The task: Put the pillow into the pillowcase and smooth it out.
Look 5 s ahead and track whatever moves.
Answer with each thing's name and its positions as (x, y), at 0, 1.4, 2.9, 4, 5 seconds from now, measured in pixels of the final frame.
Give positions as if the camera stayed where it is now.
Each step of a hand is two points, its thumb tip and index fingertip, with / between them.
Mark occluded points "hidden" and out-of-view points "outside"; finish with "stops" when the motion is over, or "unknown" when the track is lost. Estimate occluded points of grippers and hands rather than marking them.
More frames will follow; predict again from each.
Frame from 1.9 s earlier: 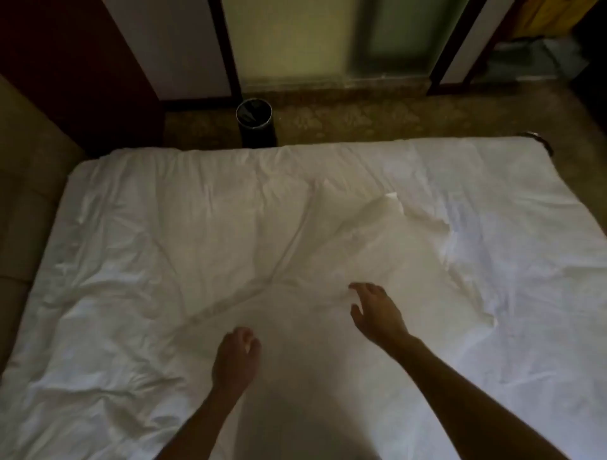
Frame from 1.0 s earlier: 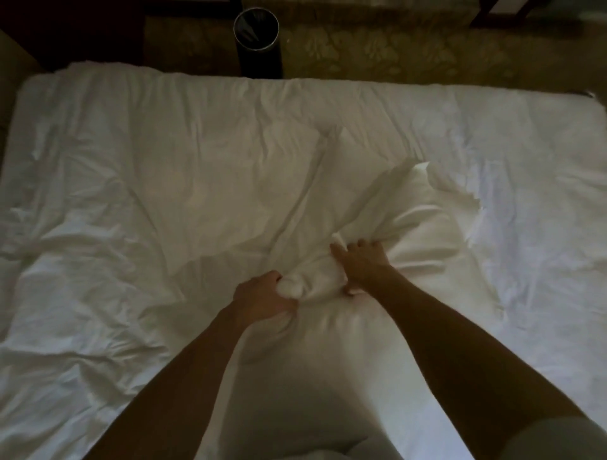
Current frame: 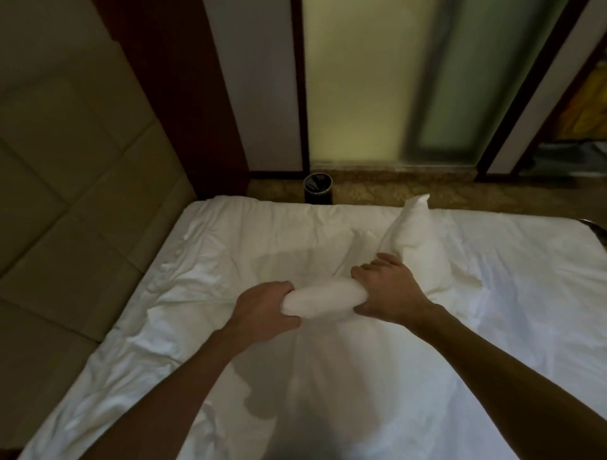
white pillow in pillowcase: (337, 346) (220, 371) (208, 402) (213, 401) (217, 407)
left hand: (302, 323)/(293, 303) (191, 362)/(190, 325) (160, 389)/(167, 367) (63, 370)/(60, 340) (169, 363)/(168, 335)
right hand: (357, 309)/(356, 284) (234, 358)/(245, 330) (208, 364)/(208, 347) (215, 363)/(214, 345) (214, 365)/(223, 346)

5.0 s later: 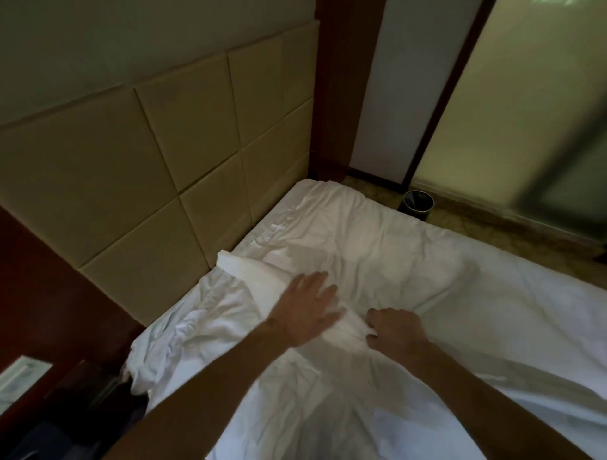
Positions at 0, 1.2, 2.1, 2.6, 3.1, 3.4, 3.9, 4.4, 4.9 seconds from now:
white pillow in pillowcase: (370, 370) (388, 353) (394, 342) (404, 343) (400, 342) (404, 349) (398, 346) (395, 353) (397, 347)
left hand: (335, 313)/(330, 289) (379, 325)/(365, 312) (426, 340)/(431, 322) (413, 316)/(432, 314) (419, 311)/(448, 316) (418, 319)/(445, 319) (357, 304)/(354, 303) (355, 307)/(351, 296) (356, 286)/(345, 283)
right hand: (366, 332)/(372, 319) (508, 413)/(533, 388) (544, 366)/(569, 364) outside (568, 398)/(591, 408) (468, 321)/(469, 305) (468, 345)/(469, 332) (474, 362)/(466, 336) (485, 335)/(484, 313)

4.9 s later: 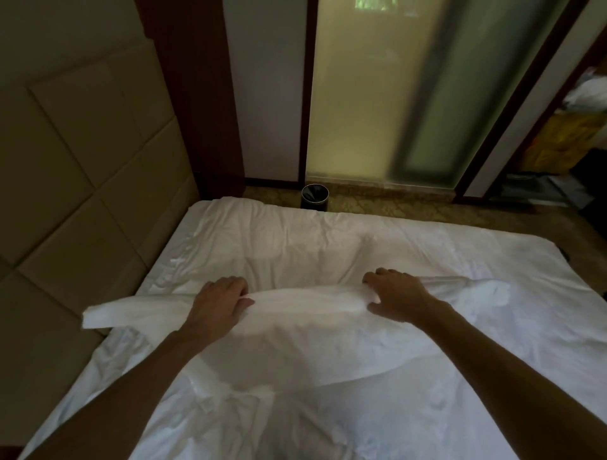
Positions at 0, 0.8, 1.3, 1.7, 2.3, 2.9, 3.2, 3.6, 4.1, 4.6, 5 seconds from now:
white pillow in pillowcase: (303, 341) (314, 345) (258, 351) (135, 378) outside outside outside outside outside outside outside
left hand: (251, 299)/(241, 300) (227, 329)/(228, 315) (147, 356)/(132, 347) outside outside outside outside outside outside outside outside
right hand: (369, 300)/(365, 281) (397, 312)/(390, 307) (331, 276)/(327, 271) (244, 262)/(235, 250) (87, 286)/(77, 278) outside outside (1, 316)/outside (6, 289)/(4, 287) (9, 277)/(10, 274) outside

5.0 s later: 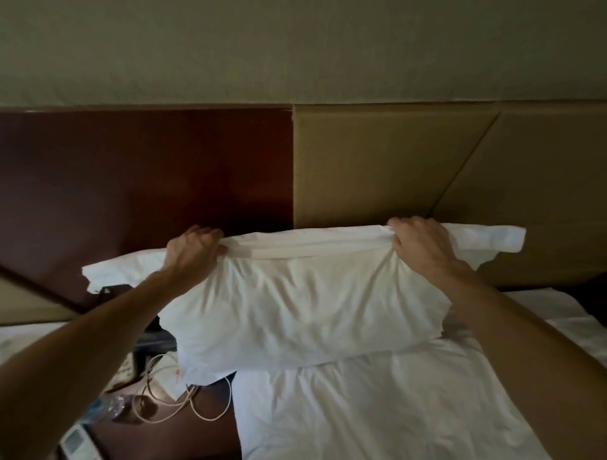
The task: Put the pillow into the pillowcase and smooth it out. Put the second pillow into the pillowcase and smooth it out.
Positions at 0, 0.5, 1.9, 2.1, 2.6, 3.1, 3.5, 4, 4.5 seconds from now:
white pillow in pillowcase: (308, 299) (302, 298) (303, 299) (302, 296) (313, 269) stops
left hand: (222, 248)/(217, 244) (232, 262)/(231, 255) (218, 278)/(227, 263) (229, 292)/(235, 249) (255, 332)/(274, 289) outside/(334, 433) outside outside outside
right hand: (400, 235)/(395, 231) (396, 247)/(392, 247) (342, 302)/(339, 267) (336, 303)/(334, 269) (327, 364)/(339, 322) outside outside outside outside

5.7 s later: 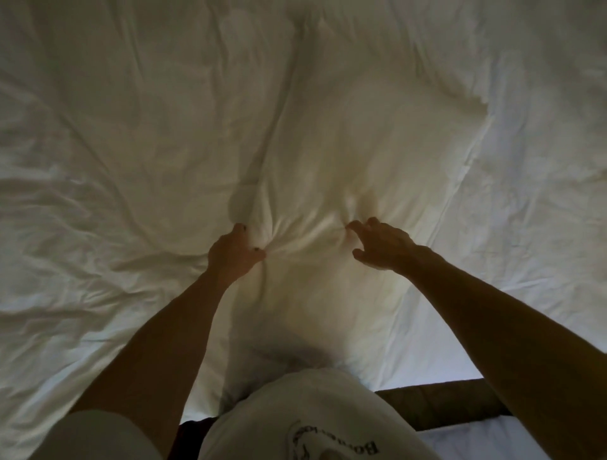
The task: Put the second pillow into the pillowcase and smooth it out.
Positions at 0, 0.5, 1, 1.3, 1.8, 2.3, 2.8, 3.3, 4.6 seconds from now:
white pillow in pillowcase: (346, 218) (342, 233) (272, 342) (250, 355) (278, 347) (247, 327) (273, 327) (251, 332) (237, 350)
left hand: (265, 250)/(243, 234) (281, 258)/(281, 227) (207, 456)/(239, 429) outside (137, 450)/(114, 417) (19, 424)/(38, 400) (44, 432)/(56, 421) outside outside
right hand: (354, 249)/(351, 225) (329, 240)/(316, 185) (299, 414)/(282, 385) (265, 431)/(239, 395) (296, 403)/(286, 376) (244, 409)/(218, 388) (173, 390)/(119, 373) (121, 398)/(94, 364) (134, 400)/(102, 377)

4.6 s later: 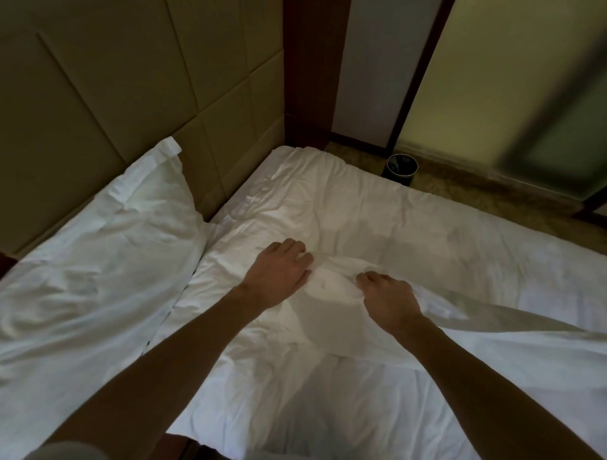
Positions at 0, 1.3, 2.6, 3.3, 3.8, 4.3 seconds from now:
white pillow in pillowcase: (398, 327) (419, 331) (444, 314) (436, 307) stops
left hand: (308, 269)/(305, 261) (398, 306)/(418, 288) (459, 301)/(465, 292) (467, 285)/(454, 285) (464, 285)/(443, 288) (461, 299)/(447, 287)
right hand: (372, 294)/(361, 279) (532, 366)/(521, 351) outside outside outside (545, 298)/(542, 286)

